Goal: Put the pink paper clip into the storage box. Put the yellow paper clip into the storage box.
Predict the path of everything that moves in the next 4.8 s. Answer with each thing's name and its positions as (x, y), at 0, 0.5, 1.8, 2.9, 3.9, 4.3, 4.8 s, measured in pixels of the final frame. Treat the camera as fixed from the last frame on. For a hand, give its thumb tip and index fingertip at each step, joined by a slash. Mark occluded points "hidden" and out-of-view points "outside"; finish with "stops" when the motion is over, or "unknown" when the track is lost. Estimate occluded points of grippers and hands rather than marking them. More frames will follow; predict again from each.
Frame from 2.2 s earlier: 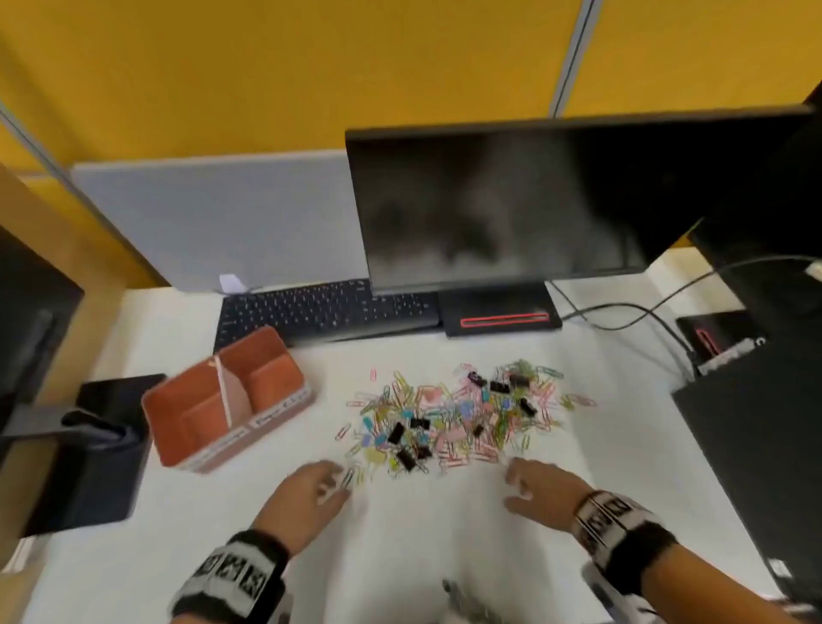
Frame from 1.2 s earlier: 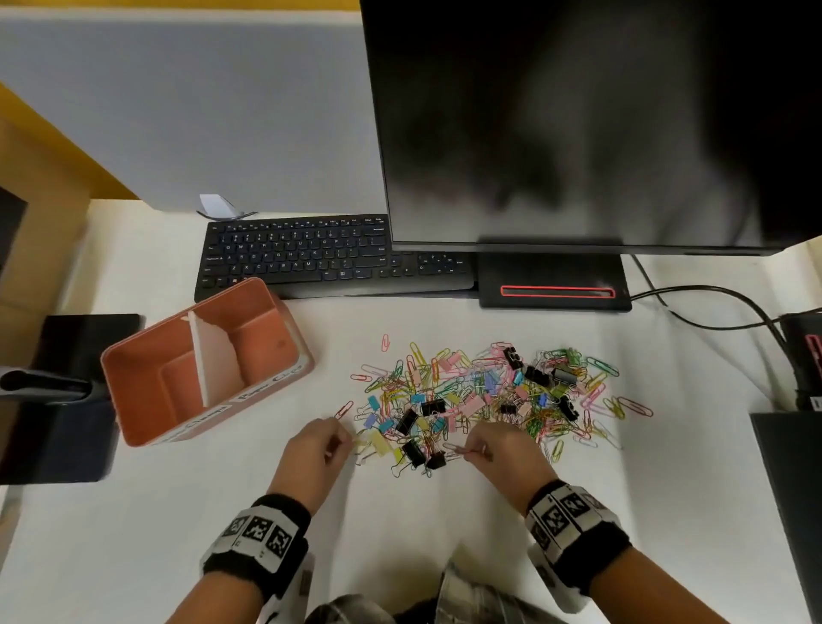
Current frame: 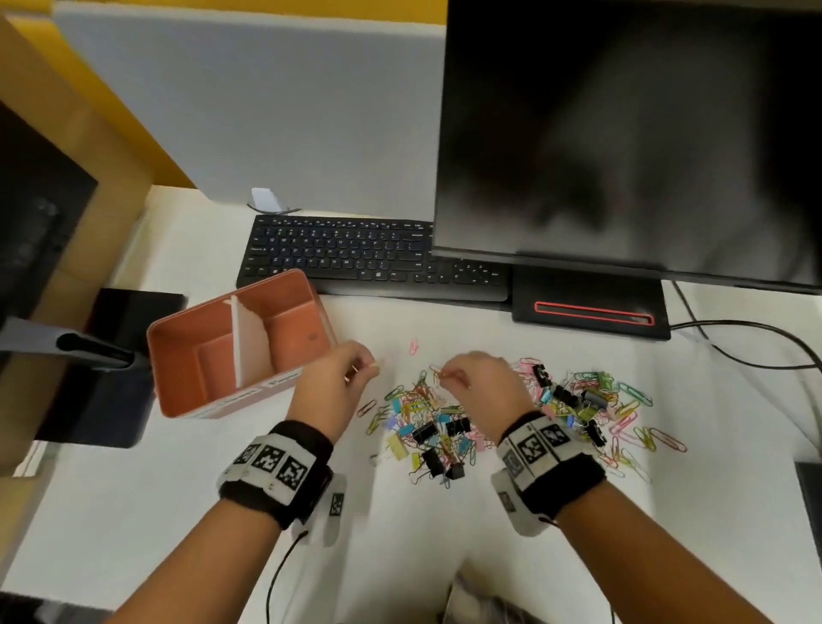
left hand: (375, 368)/(371, 370) (262, 321)/(262, 311) (385, 382)/(386, 384) (371, 421)/(372, 400) (401, 400)/(408, 404) (391, 395)/(393, 398) (337, 384)/(331, 389)
right hand: (441, 376)/(438, 377) (300, 316)/(306, 298) (436, 380)/(437, 379) (416, 396)/(404, 365) (444, 386)/(436, 384) (408, 360)/(400, 356) (415, 382)/(410, 382)

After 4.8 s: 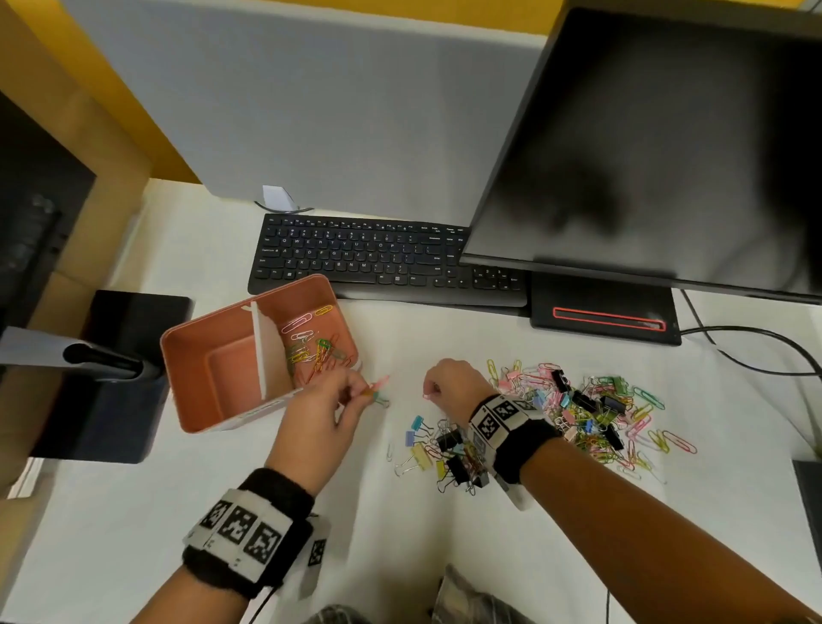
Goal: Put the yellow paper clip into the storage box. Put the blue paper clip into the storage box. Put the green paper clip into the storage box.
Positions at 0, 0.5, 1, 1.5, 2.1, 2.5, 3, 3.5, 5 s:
yellow binder clip: (421, 457) (418, 448) (415, 440) (413, 431) (414, 431) (411, 425) (408, 417) (405, 410) (405, 410)
left hand: (369, 397)/(365, 403) (311, 349)/(307, 333) (428, 459)/(433, 428) (396, 425)/(407, 413) (382, 434)/(392, 439) (404, 431)/(415, 420) (444, 438)/(444, 441) (436, 435)/(443, 436) (453, 477)/(452, 464)
right hand: (436, 390)/(429, 389) (320, 336)/(318, 312) (448, 464)/(441, 427) (470, 380)/(474, 360) (455, 424)/(447, 414) (489, 408)/(488, 405) (471, 413)/(456, 414) (470, 411)/(460, 411) (478, 492)/(479, 480)

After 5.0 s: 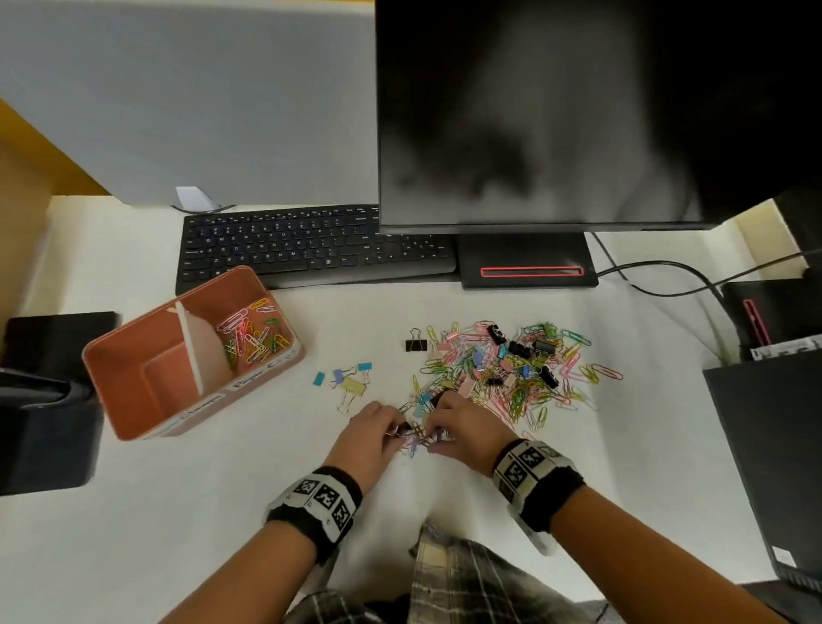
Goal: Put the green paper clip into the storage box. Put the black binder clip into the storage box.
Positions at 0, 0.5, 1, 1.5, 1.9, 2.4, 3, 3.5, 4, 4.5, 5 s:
black binder clip: (399, 430) (373, 365) stops
black binder clip: hidden (419, 355) (408, 369) (408, 369) (408, 369) (408, 369) (408, 369) (408, 369) (408, 369) (408, 369) (392, 361)
large pink paper clip: hidden hidden (413, 441) (431, 508) (431, 508) (438, 514) (420, 480) (410, 477) (255, 341) hidden hidden
yellow-green paper clip: hidden hidden hidden hidden hidden hidden (455, 430) (425, 451) stops
left hand: (406, 439)/(403, 428) (380, 413)/(362, 374) (394, 448)/(398, 435) (411, 427)/(401, 398) (399, 403)/(405, 403) (427, 511)/(413, 508) (406, 479)/(408, 468) (388, 481)/(397, 479) (261, 354)/(254, 353) (342, 378)/(352, 372) (389, 367)/(400, 352)
right hand: (430, 448)/(431, 438) (405, 368)/(409, 344) (427, 442)/(412, 422) (455, 435)/(458, 434) (469, 433)/(457, 418) (459, 424)/(456, 424) (452, 439)/(456, 432) (449, 429)/(445, 422) (325, 360)/(320, 358) (386, 320)/(380, 314) (473, 385)/(469, 373)

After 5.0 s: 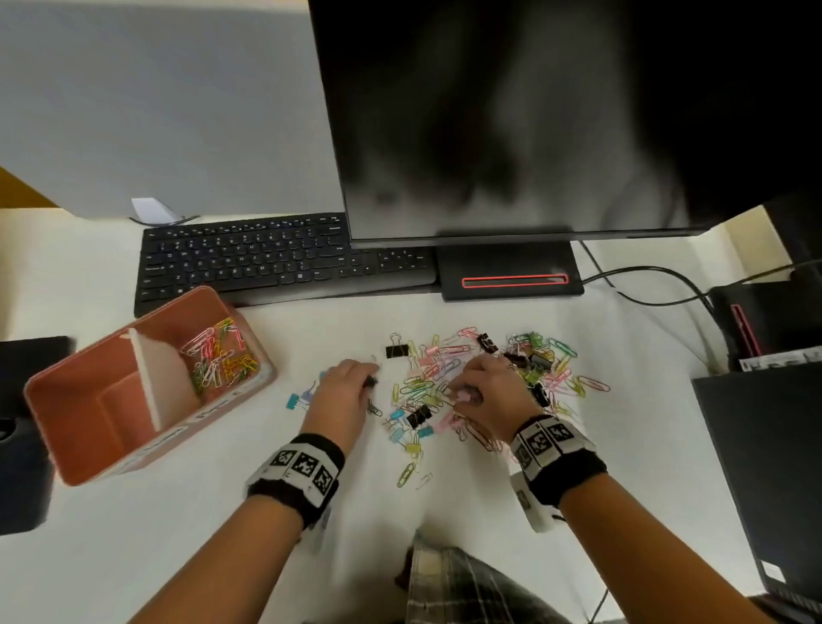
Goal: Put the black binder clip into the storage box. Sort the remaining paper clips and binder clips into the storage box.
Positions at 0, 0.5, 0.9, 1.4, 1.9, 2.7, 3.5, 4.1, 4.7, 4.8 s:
black binder clip: (370, 381) (355, 361) stops
left hand: (366, 388)/(378, 371) (367, 422)/(387, 397) (380, 406)/(376, 407) (403, 388)/(396, 373) (384, 386)/(394, 373) (214, 348)/(216, 343) (385, 370)/(392, 347) (385, 351)/(399, 332) (408, 341)/(410, 341) (408, 341)/(409, 340)
right hand: (455, 405)/(451, 391) (418, 392)/(402, 377) (431, 387)/(414, 373) (464, 345)/(458, 332) (447, 365)/(446, 355) (304, 353)/(310, 348) (469, 342)/(456, 328) (487, 334)/(473, 331) (471, 357)/(463, 360) (463, 361)/(459, 367)

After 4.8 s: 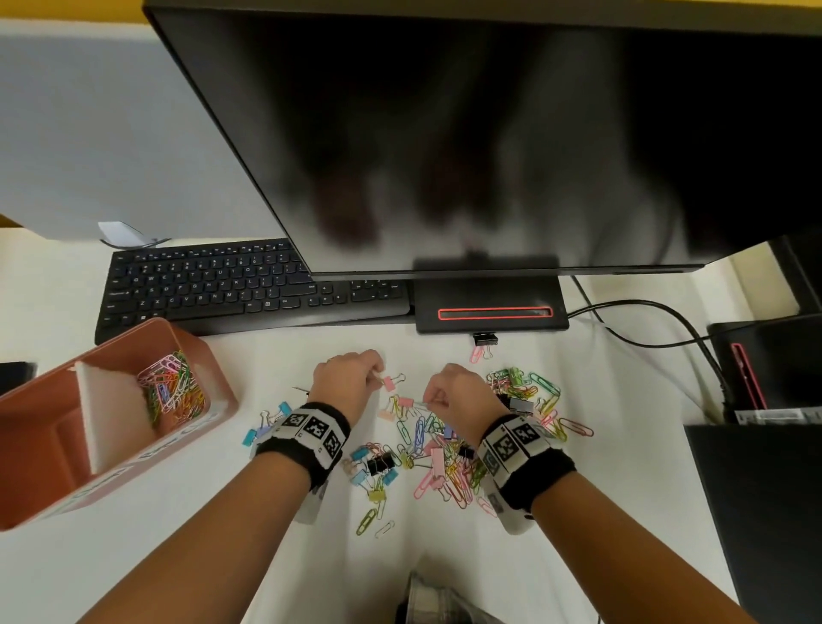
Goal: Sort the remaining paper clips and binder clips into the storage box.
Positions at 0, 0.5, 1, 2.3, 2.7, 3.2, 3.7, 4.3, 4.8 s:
black binder clip: (380, 463) (380, 463) (380, 463) (382, 456) (380, 457) (381, 455) (363, 456) (352, 453) (341, 449)
left hand: (376, 376)/(378, 374) (379, 371)/(381, 372) (375, 443)/(383, 443) (370, 434)/(378, 439) (365, 435)/(375, 438) (356, 441)/(372, 441) (359, 446)/(358, 441) (149, 378)/(146, 381) (234, 445)/(243, 433)
right hand: (433, 399)/(429, 405) (427, 403)/(417, 406) (416, 428)/(404, 425) (421, 421)/(413, 422) (399, 430)/(398, 425) (407, 432)/(396, 422) (405, 425)/(399, 418) (207, 384)/(199, 380) (369, 425)/(370, 415)

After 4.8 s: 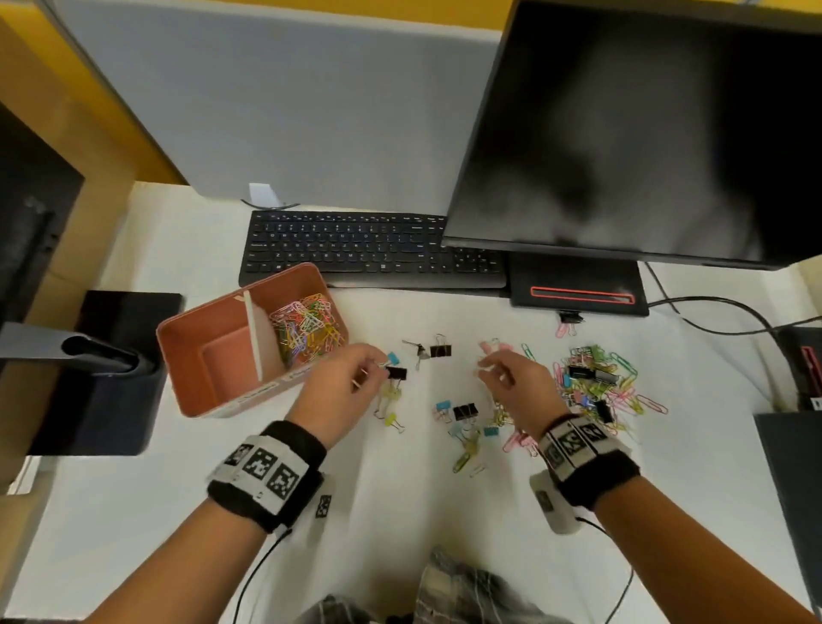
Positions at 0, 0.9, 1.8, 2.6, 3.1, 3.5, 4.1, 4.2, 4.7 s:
yellow-green paper clip: (462, 461) (462, 461) (462, 461) (478, 436) (487, 422) (488, 435) (489, 455) (485, 463) hidden
left hand: (382, 368)/(388, 360) (474, 468)/(462, 450) (465, 428)/(458, 419) (472, 418)/(473, 417) (486, 424)/(483, 415) (487, 417)/(487, 415) (490, 454)/(489, 442) (487, 463)/(485, 449) (463, 445)/(472, 443)
right hand: (482, 372)/(480, 365) (500, 446)/(493, 437) (520, 429)/(517, 429) (502, 375)/(502, 378) (551, 377)/(547, 377) (520, 385)/(513, 374) (529, 390)/(519, 389) (528, 390)/(519, 390) (526, 402)/(513, 389)

